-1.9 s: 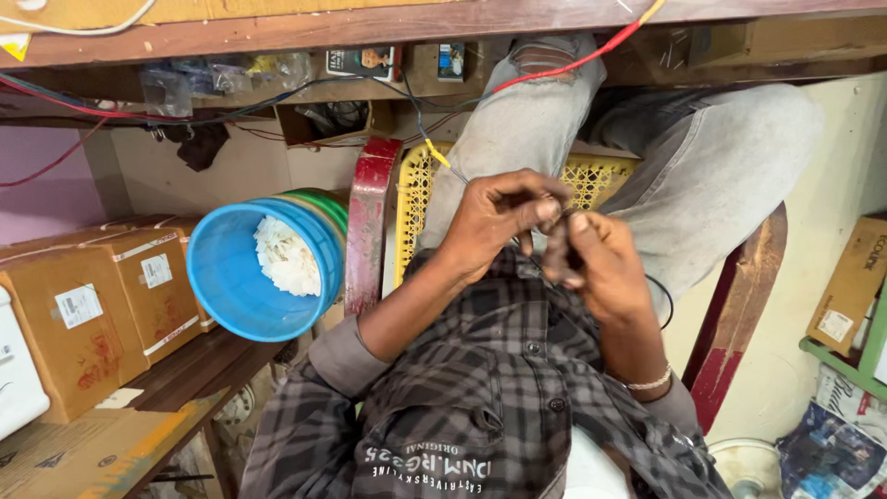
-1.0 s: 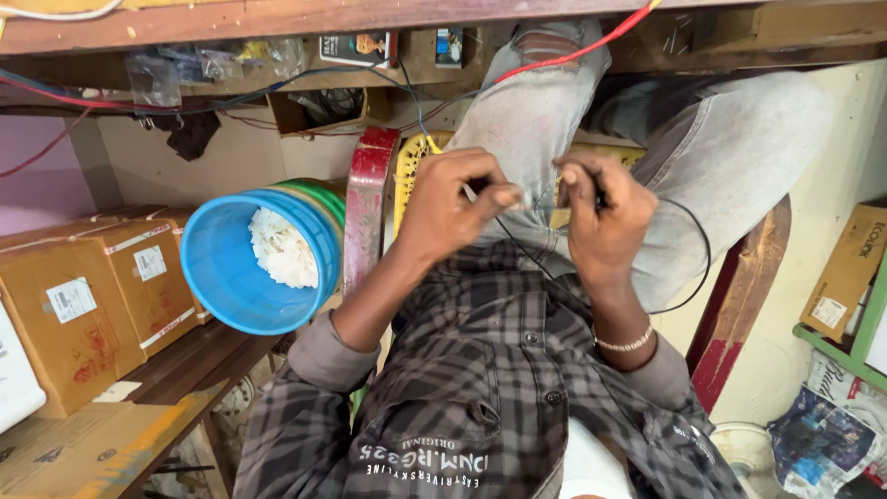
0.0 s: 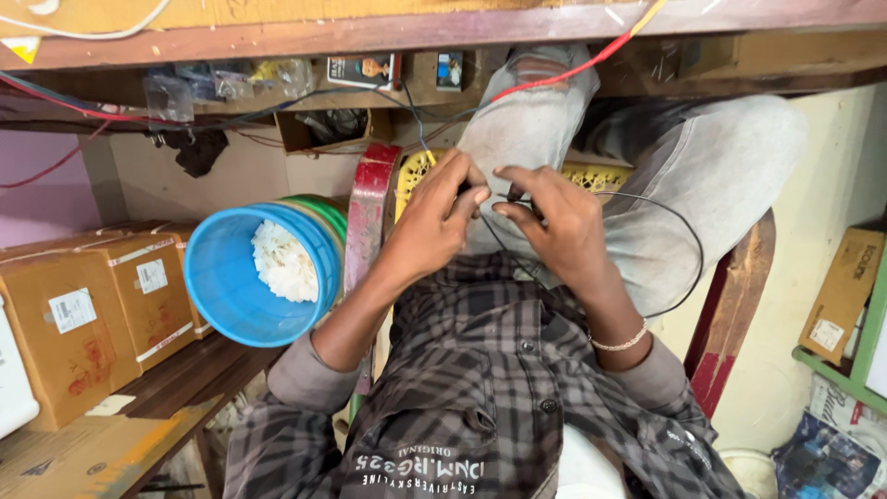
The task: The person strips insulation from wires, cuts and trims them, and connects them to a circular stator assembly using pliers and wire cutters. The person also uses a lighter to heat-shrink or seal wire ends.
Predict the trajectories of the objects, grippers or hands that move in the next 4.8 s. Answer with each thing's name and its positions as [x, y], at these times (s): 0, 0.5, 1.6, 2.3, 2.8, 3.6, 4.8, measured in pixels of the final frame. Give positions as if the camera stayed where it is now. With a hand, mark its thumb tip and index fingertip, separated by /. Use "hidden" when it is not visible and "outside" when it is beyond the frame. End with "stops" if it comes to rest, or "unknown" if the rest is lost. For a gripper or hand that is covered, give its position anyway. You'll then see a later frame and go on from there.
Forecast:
thin black wire: [700, 252] [682, 277] [494, 245] [612, 198] [606, 177] [567, 166] [556, 113]
left hand: [489, 187]/[476, 185] [487, 198]/[473, 191] [480, 212]/[472, 176] [458, 164]/[447, 183] [478, 168]/[462, 155] outside outside
right hand: [500, 212]/[509, 179] [509, 203]/[497, 210] [499, 189]/[488, 214] [467, 185]/[471, 173] [502, 162]/[496, 192] [554, 15]/[561, 11] outside

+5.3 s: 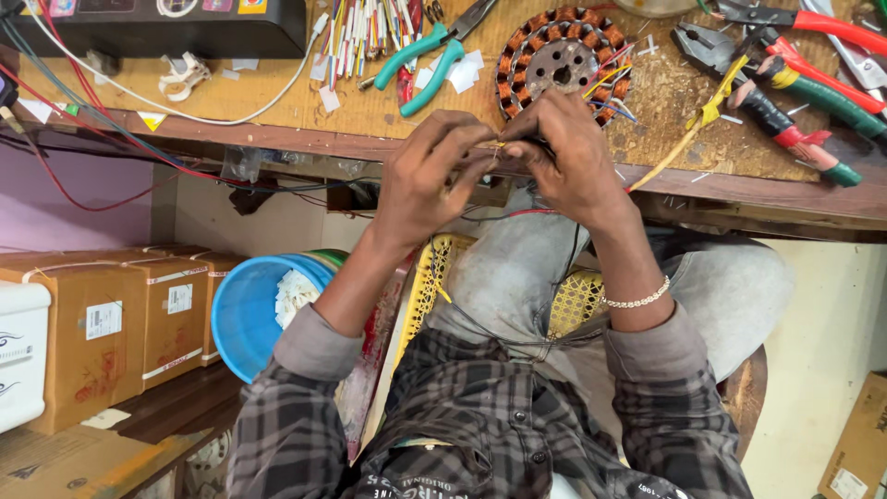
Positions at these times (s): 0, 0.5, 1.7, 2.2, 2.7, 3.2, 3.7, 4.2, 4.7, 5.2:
thin black wire: [571, 256] [567, 264] [571, 255] [554, 285] stops
circular stator with copper coils: [563, 69] [563, 69] [563, 69] [567, 73] [550, 86] [544, 83] [542, 89] [539, 91] [553, 82] [554, 88]
yellow-taped probe tool with red cable: [729, 80] [729, 80] [729, 80] [740, 84] [782, 129] [685, 83] [667, 75] [680, 83] [707, 79] [671, 118]
left hand: [483, 160]/[481, 134] [498, 162]/[487, 135] [503, 122]/[489, 125] [618, 146]/outside [578, 144]/[594, 59] [599, 96]/[603, 77] [621, 93]/[611, 55] [669, 40]/[662, 28] [609, 105]/[597, 80] [642, 107]/[653, 49]
right hand: [501, 150]/[516, 135] [507, 149]/[519, 138] [599, 139]/[611, 119] [712, 117]/[799, 56] [755, 152]/[758, 106] [627, 89]/[635, 68] [636, 70]/[636, 81] [647, 76]/[643, 81] [695, 81]/[678, 88] [702, 87]/[691, 96]

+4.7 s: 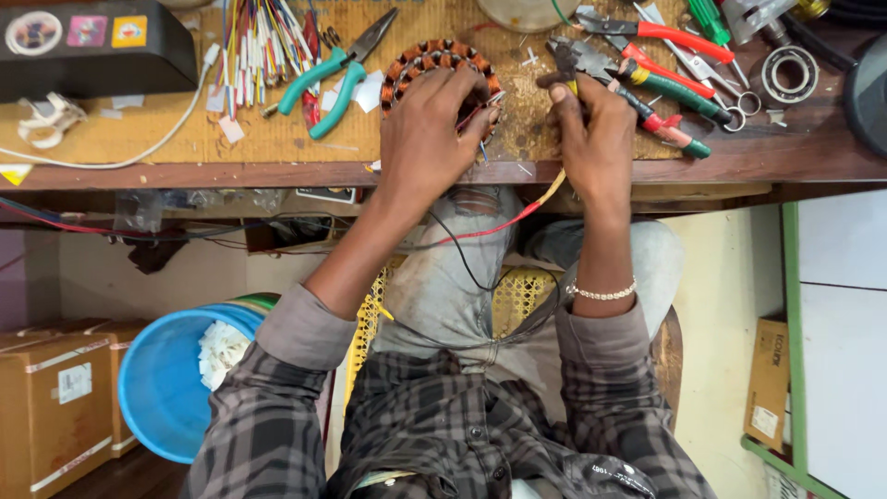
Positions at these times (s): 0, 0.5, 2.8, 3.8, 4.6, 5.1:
yellow-taped probe tool with red cable: [570, 83] [547, 119] [524, 131] [535, 117] [540, 118] [540, 123]
green-handled screwdriver: [711, 26] [711, 26] hidden [661, 149] [612, 157] [613, 152]
left hand: [490, 113]/[475, 91] [514, 111]/[511, 60] [532, 120]/[529, 62] [548, 128]/[546, 85] [547, 130]/[549, 86] [543, 129]/[553, 95]
right hand: [557, 85]/[547, 93] [561, 89]/[555, 98] [701, 21]/[701, 21] [656, 165]/[665, 125] [601, 159]/[614, 139] [604, 154]/[624, 137]

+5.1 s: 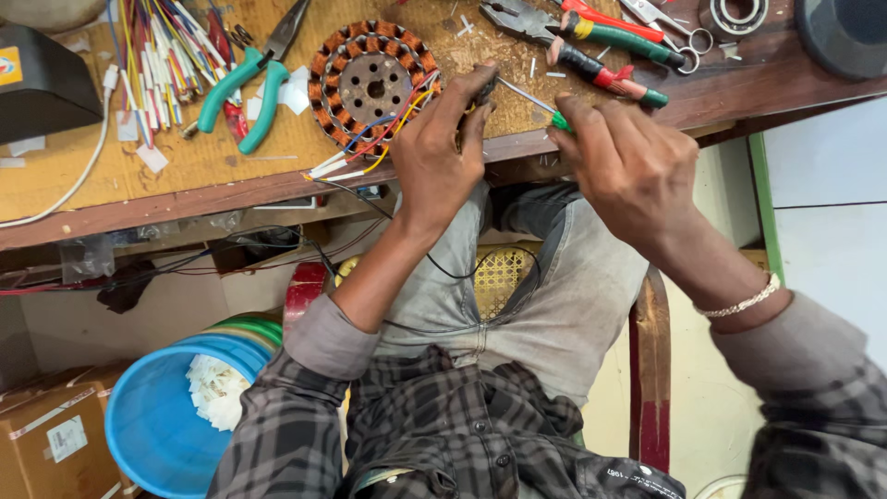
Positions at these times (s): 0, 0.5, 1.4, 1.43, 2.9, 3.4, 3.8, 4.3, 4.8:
yellow-taped probe tool with red cable: [480, 100] [476, 98] [477, 89] [476, 88] [482, 90] [468, 116] [502, 120] [468, 124] [518, 49]
green-handled screwdriver: [560, 121] [548, 115] [571, 116] [570, 117] [544, 150] [520, 149] [579, 154] outside outside
left hand: [486, 105]/[488, 66] [480, 107]/[478, 69] [488, 102]/[476, 60] [488, 101]/[475, 60] [488, 104]/[480, 53] [483, 106]/[492, 62] [502, 131]/[474, 32] [481, 109]/[458, 74] [424, 79]/[409, 52]
right hand: [553, 122]/[570, 100] [547, 126]/[564, 104] [551, 113]/[563, 90] [553, 112]/[564, 91] [525, 148]/[534, 125] [519, 147]/[521, 138] [586, 157]/[574, 155] [499, 133]/[492, 98] [522, 58]/[520, 51]

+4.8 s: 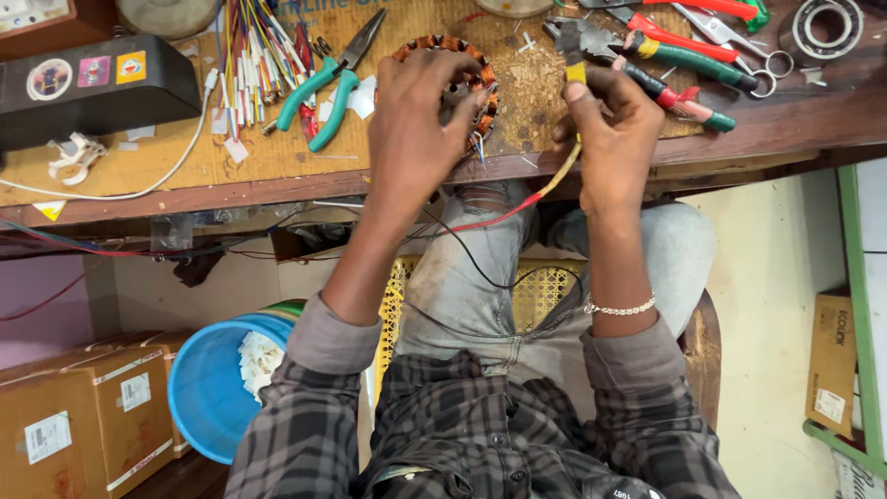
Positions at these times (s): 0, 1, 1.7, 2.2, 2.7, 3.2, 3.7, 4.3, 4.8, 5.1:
yellow-taped probe tool with red cable: [575, 72] [533, 79] [532, 79] [530, 81] [529, 81] [528, 82] stops
left hand: [480, 94]/[469, 68] [494, 81]/[482, 73] [497, 82]/[482, 84] [495, 84]/[480, 87] [494, 85]/[479, 86] [494, 84]/[479, 85] [495, 86]/[478, 87] stops
right hand: [578, 80]/[577, 73] [541, 86]/[536, 91] [538, 87]/[535, 96] [536, 88]/[532, 97] stops

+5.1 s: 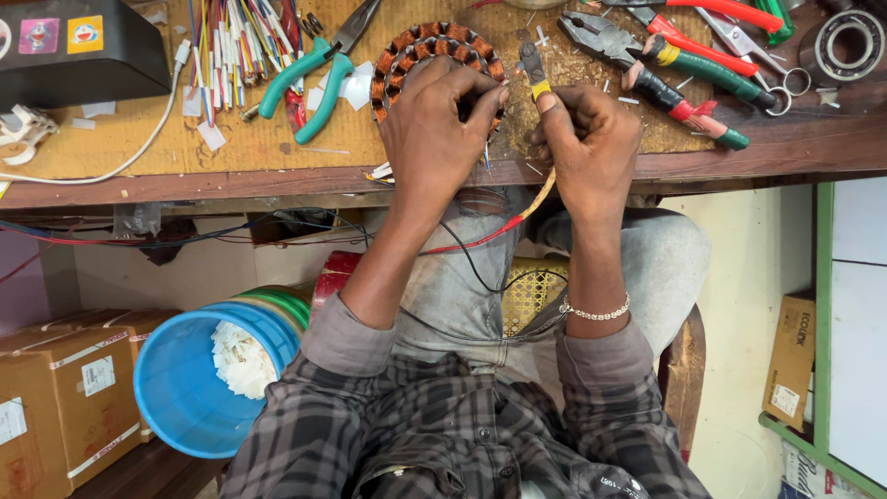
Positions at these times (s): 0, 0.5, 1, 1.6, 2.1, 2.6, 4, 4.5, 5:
yellow-taped probe tool with red cable: [539, 87] [539, 86] [540, 86] [539, 86] [538, 86] [535, 86] [532, 75] [527, 74] [531, 68]
left hand: [504, 91]/[490, 89] [505, 91]/[491, 87] [505, 90]/[488, 92] [504, 90]/[486, 92] [504, 90]/[487, 90] [500, 90]/[483, 91] [485, 89]/[476, 81] stops
right hand: [548, 96]/[541, 103] [548, 96]/[543, 103] [547, 97]/[542, 105] [546, 95]/[540, 105] [544, 93]/[539, 101] [541, 91]/[538, 100] [538, 84]/[536, 90] [535, 81]/[538, 83] [534, 75]/[541, 76]

